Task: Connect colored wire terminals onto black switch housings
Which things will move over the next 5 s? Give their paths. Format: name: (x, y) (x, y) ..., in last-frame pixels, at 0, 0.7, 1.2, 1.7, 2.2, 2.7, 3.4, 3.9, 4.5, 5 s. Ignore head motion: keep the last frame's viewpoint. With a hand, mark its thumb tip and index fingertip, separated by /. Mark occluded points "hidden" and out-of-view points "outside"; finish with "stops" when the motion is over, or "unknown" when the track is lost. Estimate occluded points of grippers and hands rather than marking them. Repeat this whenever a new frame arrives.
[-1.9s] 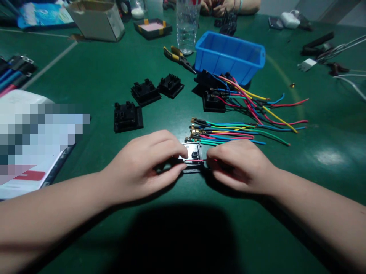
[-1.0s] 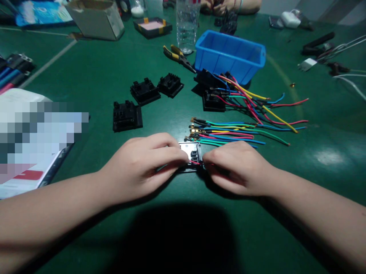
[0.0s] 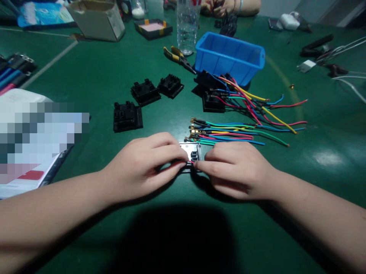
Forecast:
red wire with terminal: (194, 164) (202, 165) (202, 164) (203, 169) stops
blue wire with terminal: hidden hidden hidden hidden hidden hidden hidden (239, 167) (220, 195) (215, 182)
right hand: (209, 176)/(195, 170) (214, 140)/(211, 138) (212, 140)/(212, 138) (213, 141)/(212, 143) (213, 142)/(209, 142) (215, 144)/(207, 139) (218, 144)/(208, 139) (240, 166)/(228, 165) (211, 200)/(220, 219) (208, 195)/(212, 197)

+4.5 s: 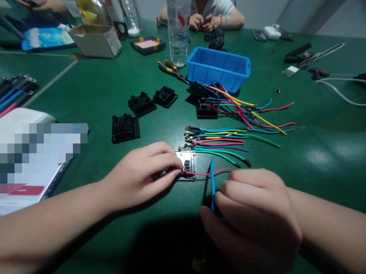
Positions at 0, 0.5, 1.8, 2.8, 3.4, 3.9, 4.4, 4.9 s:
red wire with terminal: (199, 174) (199, 174) (197, 174) (191, 173) stops
blue wire with terminal: (213, 199) (208, 186) (206, 184) (198, 177) (199, 171) (200, 171) (199, 170) (197, 170)
right hand: (205, 204)/(215, 223) (202, 199)/(207, 202) (202, 190)/(201, 183) (202, 182)/(194, 171) (206, 173)/(199, 169) (205, 173)/(200, 169) (204, 172)/(200, 169) (202, 172)/(196, 167)

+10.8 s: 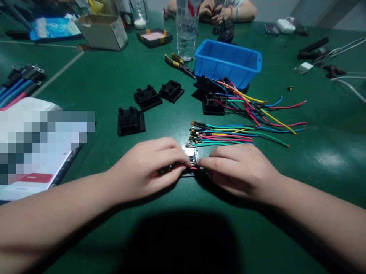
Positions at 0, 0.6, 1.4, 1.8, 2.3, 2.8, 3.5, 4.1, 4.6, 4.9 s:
blue wire with terminal: (198, 166) (197, 165) (193, 163) (194, 164) (195, 165) (196, 166) (199, 167) (197, 167) (196, 167) (207, 168)
left hand: (182, 166)/(191, 166) (180, 171)/(189, 175) (185, 165)/(189, 152) (185, 165)/(191, 153) (186, 164)/(189, 154) (188, 170)/(190, 156) (188, 172)/(191, 158) (189, 172)/(192, 160) (188, 171)/(191, 160) (187, 170)/(190, 162)
right hand: (209, 170)/(200, 169) (209, 170)/(198, 167) (205, 173)/(194, 167) (205, 171)/(193, 168) (206, 171)/(191, 164) (207, 171)/(199, 168) (211, 170)/(201, 168) (208, 172)/(199, 172) (207, 173)/(199, 173) (218, 156)/(206, 148)

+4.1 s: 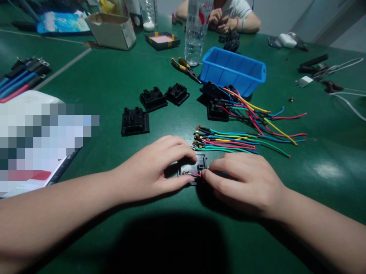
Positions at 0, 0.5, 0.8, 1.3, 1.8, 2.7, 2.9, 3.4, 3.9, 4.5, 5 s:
red wire with terminal: (198, 176) (198, 176) (201, 179) (207, 181) (206, 181) (206, 180) (206, 181) (206, 181) (206, 181) (202, 180) (203, 179)
blue wire with terminal: (201, 173) (200, 173) (211, 174) stops
bunch of loose colored wires: (226, 141) (226, 141) (226, 141) (226, 141) (216, 140) (214, 142) (214, 142) (215, 142) (216, 142) (221, 142) (221, 141)
left hand: (193, 177)/(196, 165) (192, 177)/(195, 165) (190, 175)/(194, 167) (184, 173)/(192, 167) (183, 174)/(195, 165) (183, 174)/(195, 164) (184, 174)/(195, 165) (183, 175)/(195, 165) (183, 174)/(195, 165) (185, 174)/(190, 163) (187, 175)/(191, 163)
right hand: (212, 179)/(202, 178) (212, 180)/(203, 179) (223, 162)/(212, 154) (229, 149)/(215, 142) (219, 149)/(213, 135) (219, 149)/(213, 146) (219, 148)/(215, 148) (220, 147)/(217, 148) (222, 150)/(217, 150) (224, 159)/(217, 161) (224, 158)/(217, 160)

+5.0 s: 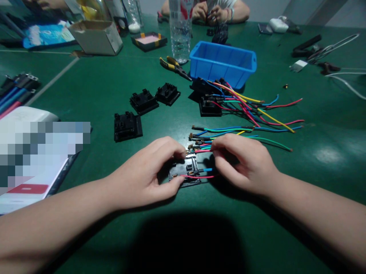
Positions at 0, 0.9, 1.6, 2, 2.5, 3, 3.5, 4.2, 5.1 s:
right hand: (217, 154)/(211, 157) (220, 146)/(207, 144) (212, 147)/(207, 148) (212, 146)/(205, 147) (211, 146)/(206, 148) (212, 144)/(205, 145) (211, 144)/(203, 141) (214, 147)/(210, 149) (214, 142)/(210, 149)

